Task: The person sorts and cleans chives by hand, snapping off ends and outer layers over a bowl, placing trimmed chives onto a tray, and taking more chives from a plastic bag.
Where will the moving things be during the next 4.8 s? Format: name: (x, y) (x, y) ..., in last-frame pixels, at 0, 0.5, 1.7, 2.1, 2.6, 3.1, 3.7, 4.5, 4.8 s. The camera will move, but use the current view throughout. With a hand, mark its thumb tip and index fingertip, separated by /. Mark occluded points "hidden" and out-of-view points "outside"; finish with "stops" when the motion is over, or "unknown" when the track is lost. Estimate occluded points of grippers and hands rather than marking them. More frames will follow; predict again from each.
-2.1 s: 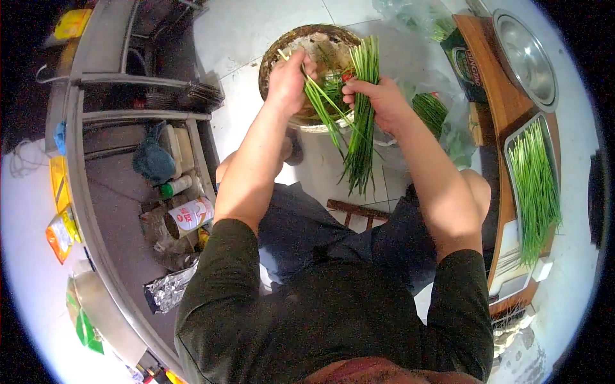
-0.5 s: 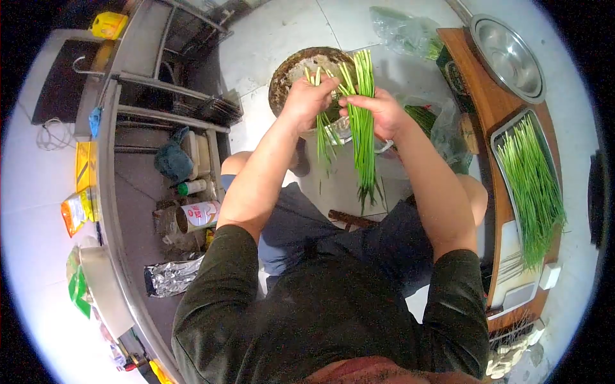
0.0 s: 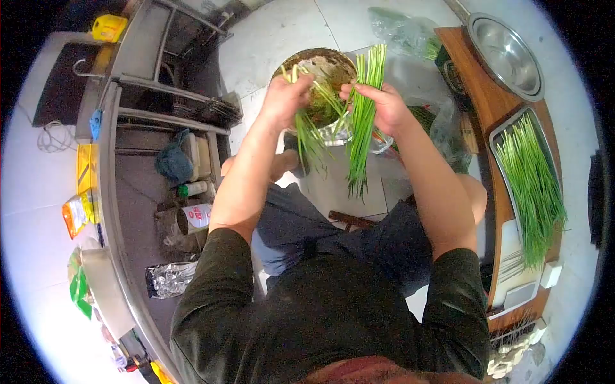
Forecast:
large bunch of green chives: (364, 117) (377, 122) (374, 124) (373, 121) (370, 122) (361, 121) stops
small bunch of green chives: (302, 117) (294, 109) (321, 117) (322, 120) (298, 116) (319, 123) (313, 119) (321, 125) (317, 121)
left hand: (310, 76)/(306, 85) (304, 61)/(295, 62) (342, 79)/(339, 90) (347, 93)/(346, 97) (305, 70)/(301, 76) (340, 92)/(340, 97) (324, 83)/(327, 90) (339, 91)/(338, 97) (330, 84)/(330, 90)
right hand: (359, 85)/(352, 82) (366, 93)/(361, 94) (356, 95)/(357, 91) (354, 98)/(355, 93) (352, 101)/(353, 98) (343, 100)/(340, 93) (346, 101)/(344, 98) stops

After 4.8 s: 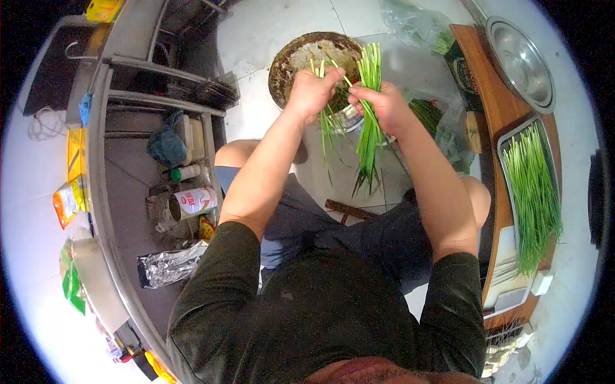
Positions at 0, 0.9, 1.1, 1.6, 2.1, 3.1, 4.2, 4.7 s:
small bunch of green chives: (324, 110) (316, 114) (315, 115) (326, 115) (324, 108) (320, 112) (314, 119) (312, 116)
left hand: (341, 72)/(341, 79) (333, 77)/(330, 81) (332, 76)/(331, 80) (348, 79)/(345, 85) (334, 67)/(336, 74) (332, 70)/(333, 78) (316, 73)/(327, 80) (322, 71)/(327, 79)

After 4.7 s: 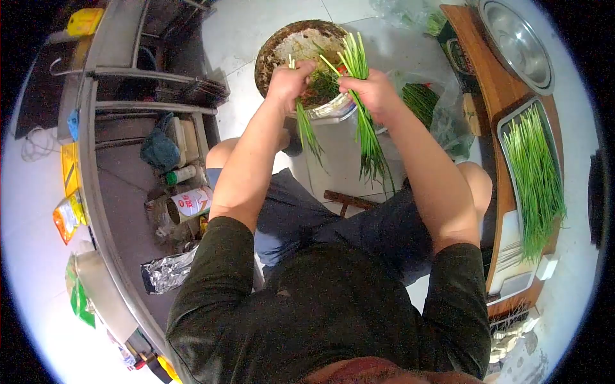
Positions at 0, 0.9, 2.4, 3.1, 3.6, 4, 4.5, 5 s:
small bunch of green chives: (301, 109) (323, 106) (318, 112) (305, 105) (310, 110) (312, 111) (306, 100) (305, 108)
left hand: (308, 61)/(314, 69) (313, 61)/(322, 64) (325, 60)/(326, 70) (314, 61)/(316, 66) (332, 72)/(333, 73) (331, 70)/(334, 77) (302, 50)/(304, 61) (317, 65)/(314, 68)

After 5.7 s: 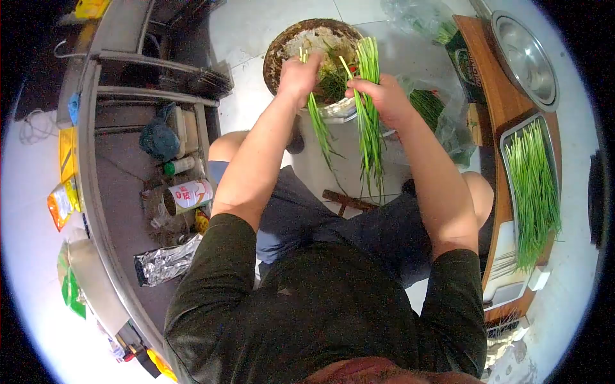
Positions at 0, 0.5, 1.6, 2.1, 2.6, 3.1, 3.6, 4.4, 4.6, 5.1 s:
small bunch of green chives: (313, 106) (310, 107) (327, 112) (323, 111) (328, 108) (317, 104) (320, 106) stops
left hand: (321, 56)/(321, 62) (326, 61)/(325, 72) (347, 74)/(347, 81) (341, 69)/(341, 78) (340, 62)/(337, 71) (316, 48)/(319, 60) (336, 64)/(332, 71) (323, 58)/(330, 67) (321, 57)/(327, 67) (333, 62)/(333, 72)

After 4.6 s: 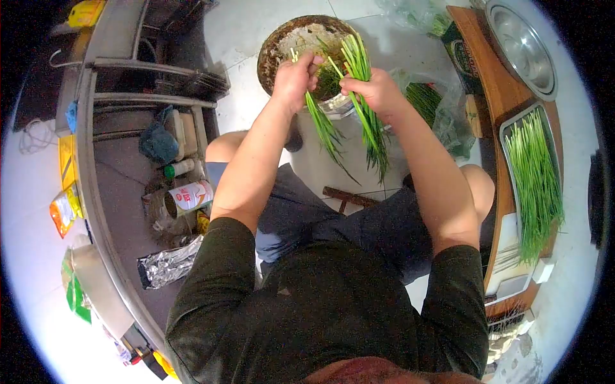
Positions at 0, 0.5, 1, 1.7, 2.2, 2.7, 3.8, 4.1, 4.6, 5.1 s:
small bunch of green chives: (313, 106) (318, 106) (309, 104) (306, 104) (308, 104) (310, 107) (304, 113) (308, 108) (324, 110) (323, 115)
left hand: (312, 53)/(320, 63) (325, 58)/(326, 68) (311, 55)/(315, 62) (312, 56)/(314, 61) (309, 56)/(312, 63) (316, 60)/(317, 62) (317, 74)/(319, 72) (307, 63)/(309, 70) (324, 69)/(330, 76) (347, 76)/(347, 79)

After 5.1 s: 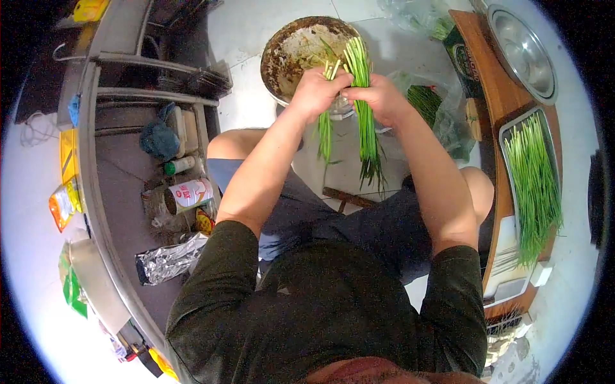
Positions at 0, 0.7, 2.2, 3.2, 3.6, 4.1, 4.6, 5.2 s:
small bunch of green chives: (325, 113) (320, 110) (318, 112) (308, 110) (312, 112) (304, 112) stops
left hand: (349, 76)/(349, 79) (335, 68)/(334, 74) (337, 72)/(337, 77) (320, 66)/(320, 68) (321, 66)/(321, 76) (321, 74)/(320, 79) stops
right hand: (344, 91)/(342, 84) (347, 83)/(349, 80) (346, 83)/(346, 81) (350, 75)/(346, 76) stops

